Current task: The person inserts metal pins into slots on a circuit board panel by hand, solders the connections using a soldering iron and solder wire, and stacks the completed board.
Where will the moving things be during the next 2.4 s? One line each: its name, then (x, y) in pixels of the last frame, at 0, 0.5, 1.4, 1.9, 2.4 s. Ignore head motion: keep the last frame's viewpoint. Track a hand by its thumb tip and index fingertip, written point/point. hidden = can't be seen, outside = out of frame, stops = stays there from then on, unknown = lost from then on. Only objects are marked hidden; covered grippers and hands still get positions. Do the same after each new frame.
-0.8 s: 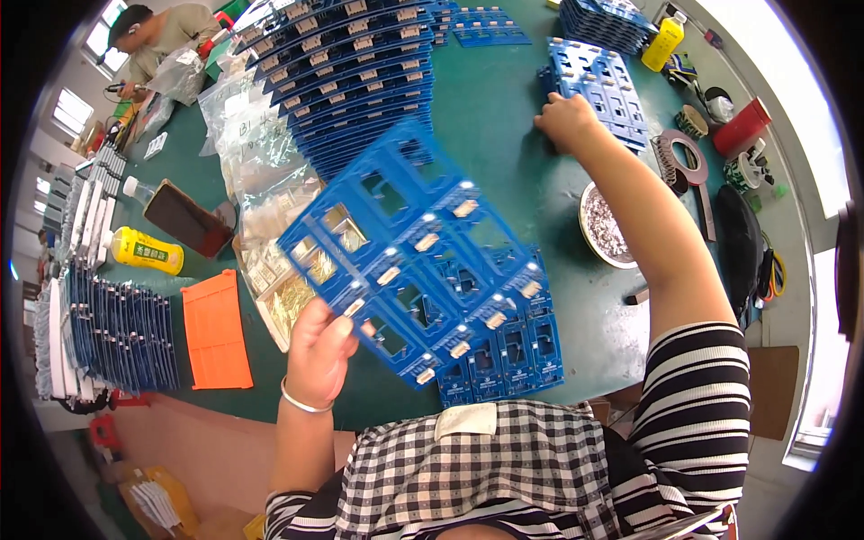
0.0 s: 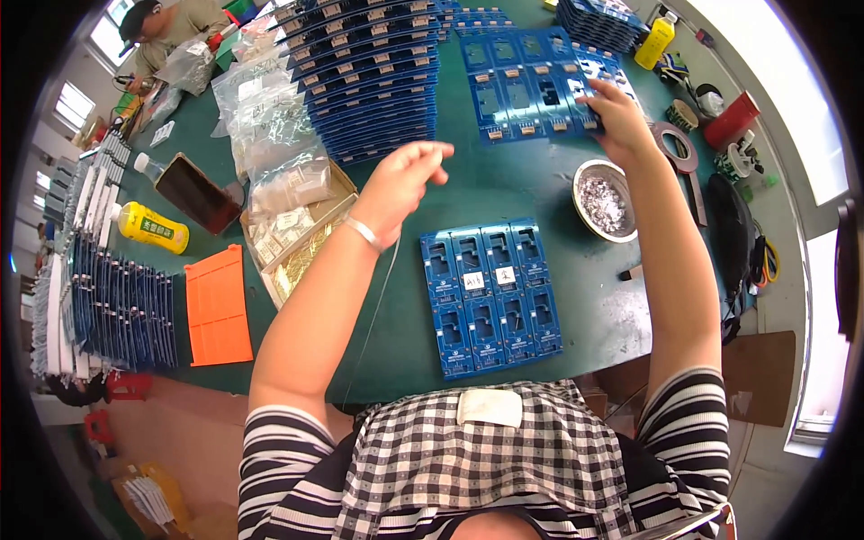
blue circuit board panel with connectors: (528, 84) (490, 106) (474, 105) (478, 105) (485, 108)
thin solder wire: (390, 267) hidden hidden (402, 241) (394, 246)
left hand: (438, 152)/(449, 153) (369, 245)/(382, 239) (393, 263)/(404, 256) (405, 268)/(416, 261) (391, 277)/(408, 261)
right hand: (581, 96)/(578, 81) (532, 113)/(531, 100) (499, 136)/(482, 124) (505, 134)/(487, 125) (603, 108)/(579, 80)

